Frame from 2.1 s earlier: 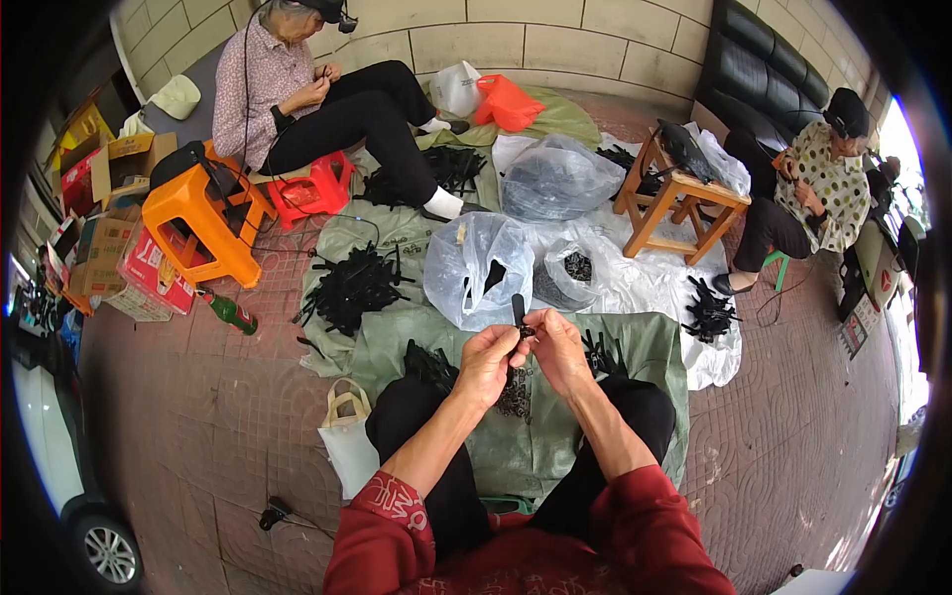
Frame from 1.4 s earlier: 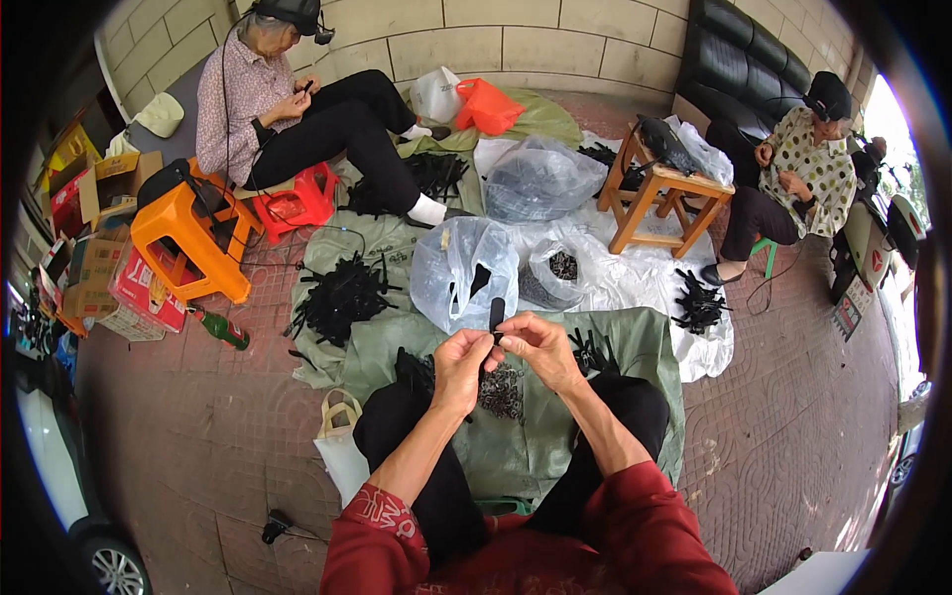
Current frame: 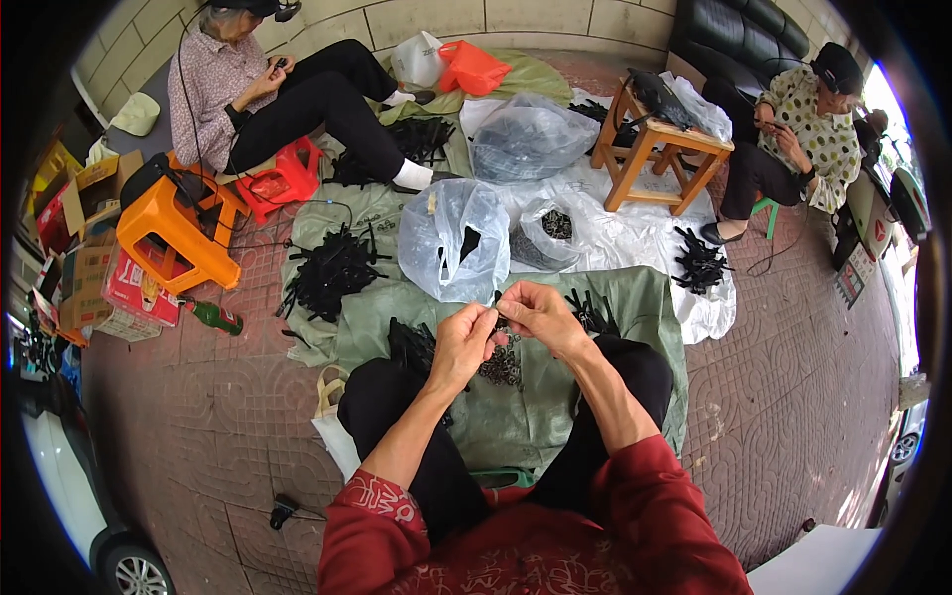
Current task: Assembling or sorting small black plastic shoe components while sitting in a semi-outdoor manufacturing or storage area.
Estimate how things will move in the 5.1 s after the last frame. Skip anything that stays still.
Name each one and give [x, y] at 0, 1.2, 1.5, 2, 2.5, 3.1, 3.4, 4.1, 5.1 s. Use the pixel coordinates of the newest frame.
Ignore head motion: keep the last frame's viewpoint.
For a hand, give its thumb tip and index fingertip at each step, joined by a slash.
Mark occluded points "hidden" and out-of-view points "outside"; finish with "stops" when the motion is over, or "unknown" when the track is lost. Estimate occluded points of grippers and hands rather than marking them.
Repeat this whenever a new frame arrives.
black strap: [495, 309] [495, 323] [496, 332] [496, 321] [462, 311] [499, 344] [494, 347] hidden hidden
left hand: [495, 313]/[500, 324] [487, 314]/[498, 324] [486, 309]/[511, 323] [485, 319]/[500, 325] [458, 309]/[473, 308] [478, 322]/[498, 336] [487, 333]/[491, 340] [472, 319]/[456, 296] [353, 320]/[364, 311]
right hand: [499, 304]/[504, 313] [500, 300]/[508, 307] [497, 303]/[497, 317] [499, 298]/[495, 314] [481, 331]/[470, 316] [499, 355]/[500, 364] [492, 358]/[497, 372] [519, 350]/[523, 355] [452, 386]/[455, 369]

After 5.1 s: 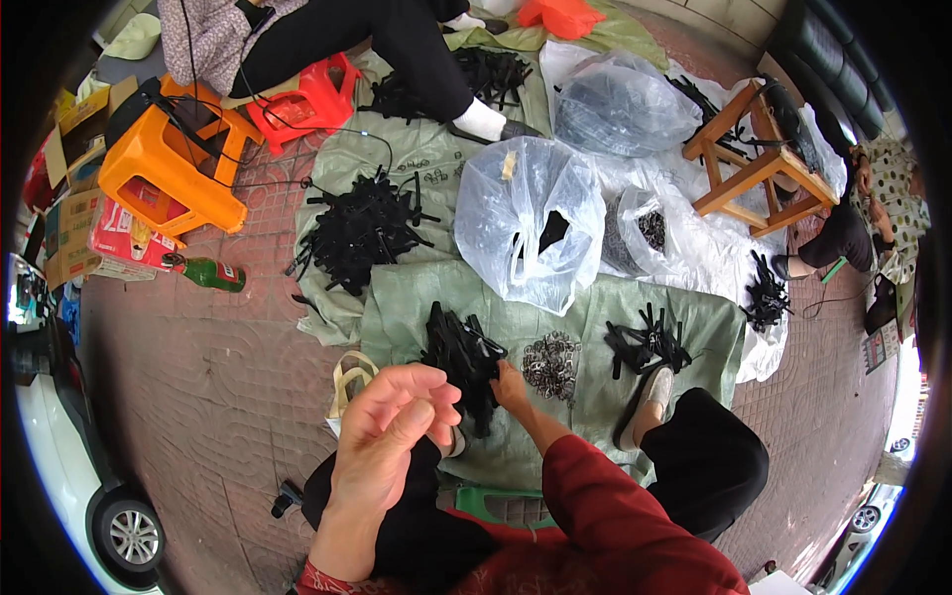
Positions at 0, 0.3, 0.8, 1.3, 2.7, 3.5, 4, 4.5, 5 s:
black strap: hidden [507, 384] [511, 359] [563, 420] [596, 376] [617, 342] [609, 354] [484, 327] [453, 312]
left hand: [425, 404]/[438, 377] [427, 391]/[443, 366] [495, 381]/[496, 362] [552, 432]/[573, 406] [590, 402]/[602, 379] [605, 358]/[613, 348] [602, 378]/[610, 360] [487, 333]/[495, 321] [455, 321]/[462, 305]
right hand: [490, 380]/[495, 361] [507, 391]/[510, 390] [534, 372]/[534, 380] [567, 434]/[577, 417] [614, 375]/[607, 354] [624, 355]/[603, 340] [618, 381]/[600, 356] [578, 441]/[566, 413] [573, 431]/[564, 402]

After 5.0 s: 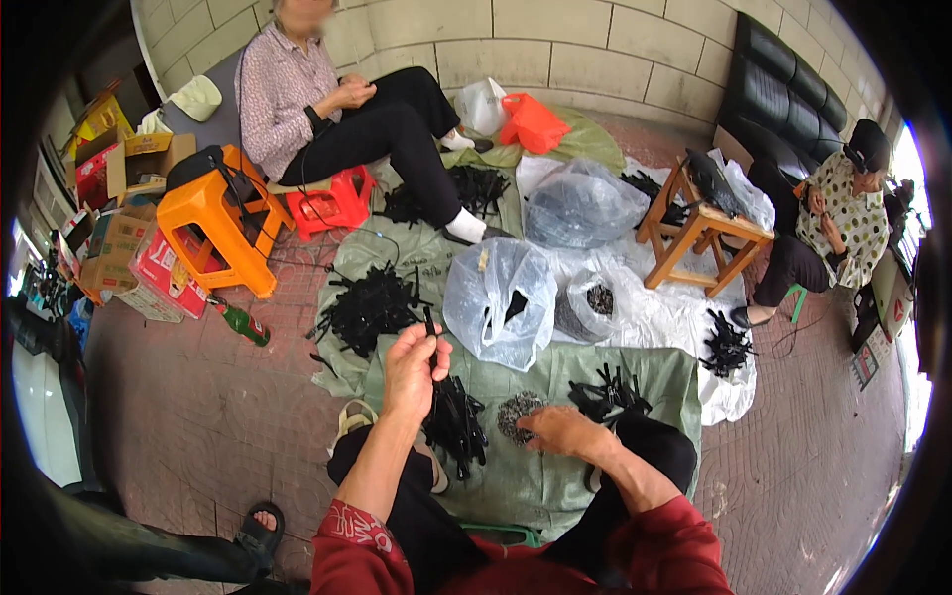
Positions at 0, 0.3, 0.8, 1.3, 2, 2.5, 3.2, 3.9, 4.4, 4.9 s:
black strap: [431, 333] [434, 340] [464, 341] [468, 351] [422, 342] [504, 380] [529, 373] [423, 348] stops
left hand: [432, 338]/[437, 330] [437, 341]/[441, 336] [462, 338]/[471, 336] [467, 343]/[477, 338] [423, 331]/[429, 325] [510, 367]/[517, 375] [519, 383]/[526, 386] [421, 342]/[426, 340] [410, 349]/[416, 344] [414, 345]/[424, 338]
right hand: [530, 448]/[522, 427] [529, 450]/[521, 430] [542, 443]/[534, 422] [547, 435]/[531, 416] [547, 445]/[537, 424] [519, 414]/[508, 412] [544, 368]/[540, 372] [544, 370]/[537, 377] [532, 389]/[532, 389] [558, 411]/[557, 413]

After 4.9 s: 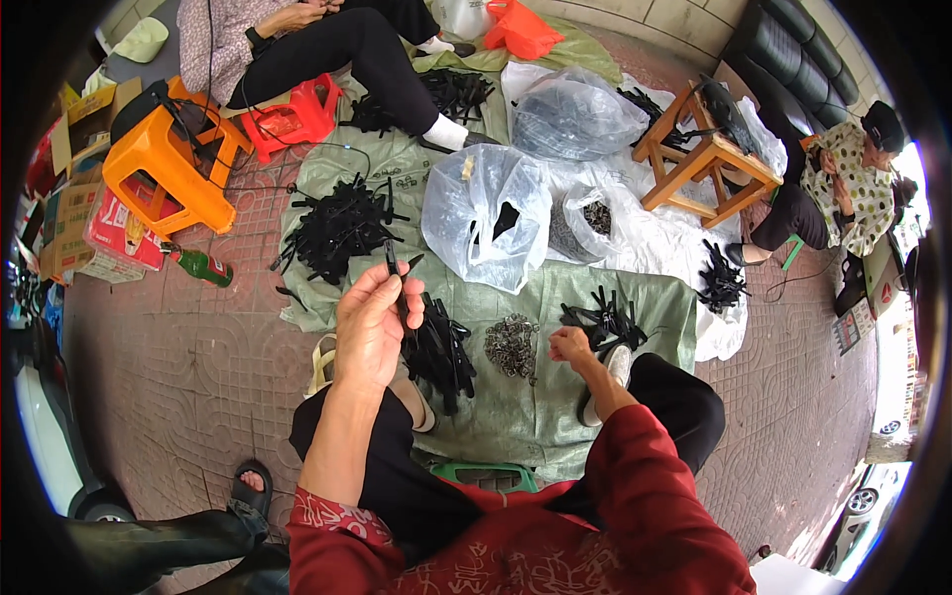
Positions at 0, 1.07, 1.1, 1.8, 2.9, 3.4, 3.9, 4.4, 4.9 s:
black strap: [399, 287] [397, 322] [397, 322] [487, 313] [526, 325] [572, 306] [577, 315] [578, 316] [572, 326]
small metal buckle: hidden hidden hidden [545, 281] hidden [562, 328] [563, 346] stops
left hand: [392, 278]/[404, 268] [389, 326]/[397, 317] [392, 325]/[401, 315] [498, 298]/[507, 299] [519, 328]/[514, 322] [402, 285]/[410, 276] [368, 223]/[356, 210] [385, 238]/[374, 211] [380, 234]/[371, 222]
right hand: [548, 336]/[546, 338] [533, 365]/[533, 359] [535, 361]/[535, 356] [556, 288]/[549, 276] [533, 325]/[521, 328] [574, 278]/[573, 290] [586, 279]/[585, 292] [590, 277]/[583, 294] [577, 294]/[574, 305]

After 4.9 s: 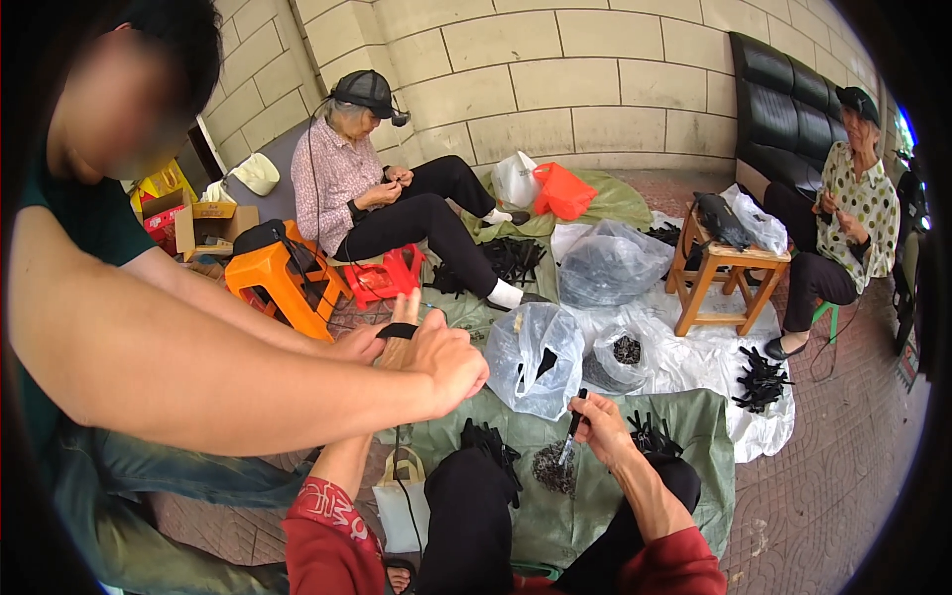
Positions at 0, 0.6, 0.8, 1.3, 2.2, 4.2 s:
left hand: [437, 355]/[433, 349] [441, 405]/[431, 401] [459, 394]/[451, 391] [638, 341]/[633, 340] [421, 337]/[422, 338] [421, 400]/[424, 393]
right hand: [576, 400]/[575, 408] [555, 404]/[556, 418] [565, 402]/[566, 414] [557, 395]/[559, 409] [589, 386]/[586, 400] unknown

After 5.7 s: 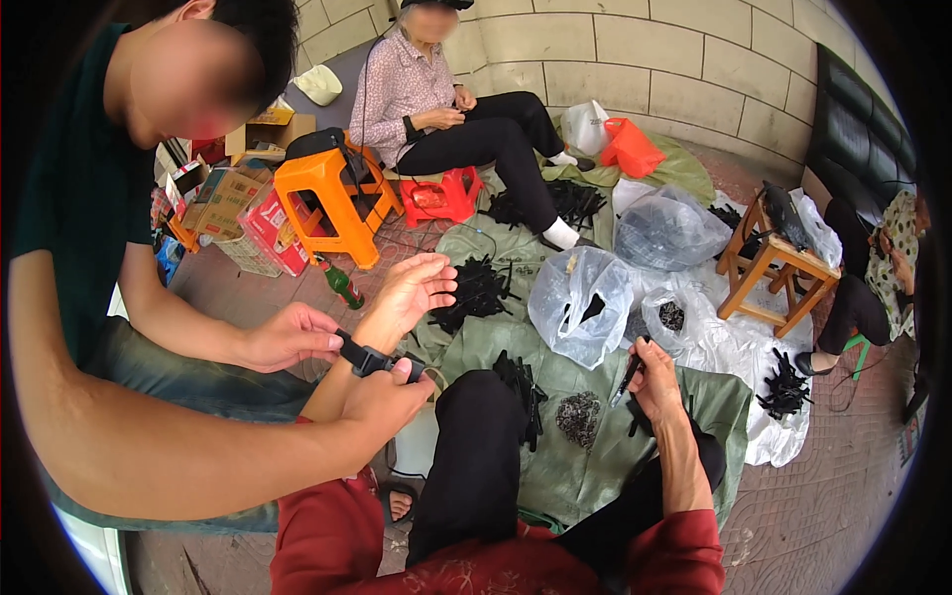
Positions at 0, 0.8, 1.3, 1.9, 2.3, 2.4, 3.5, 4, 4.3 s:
black strap: [629, 372] [628, 374] [631, 374] [630, 372] [627, 378] [633, 377] [607, 388] [612, 389] [618, 390]
left hand: [437, 261]/[443, 260] [434, 266]/[439, 265] [458, 295]/[460, 294] [460, 316]/[460, 313] [478, 400]/[483, 383] [466, 391]/[494, 397] [400, 351]/[429, 362] [457, 398]/[458, 393] [474, 438]/[466, 385]
right hand: [642, 339]/[634, 354] [640, 340]/[633, 353] [642, 340]/[635, 353] [643, 338]/[635, 352] [642, 339]/[633, 352] [646, 338]/[638, 351] [624, 352]/[613, 364] [629, 357]/[621, 369] [634, 355]/[627, 368]

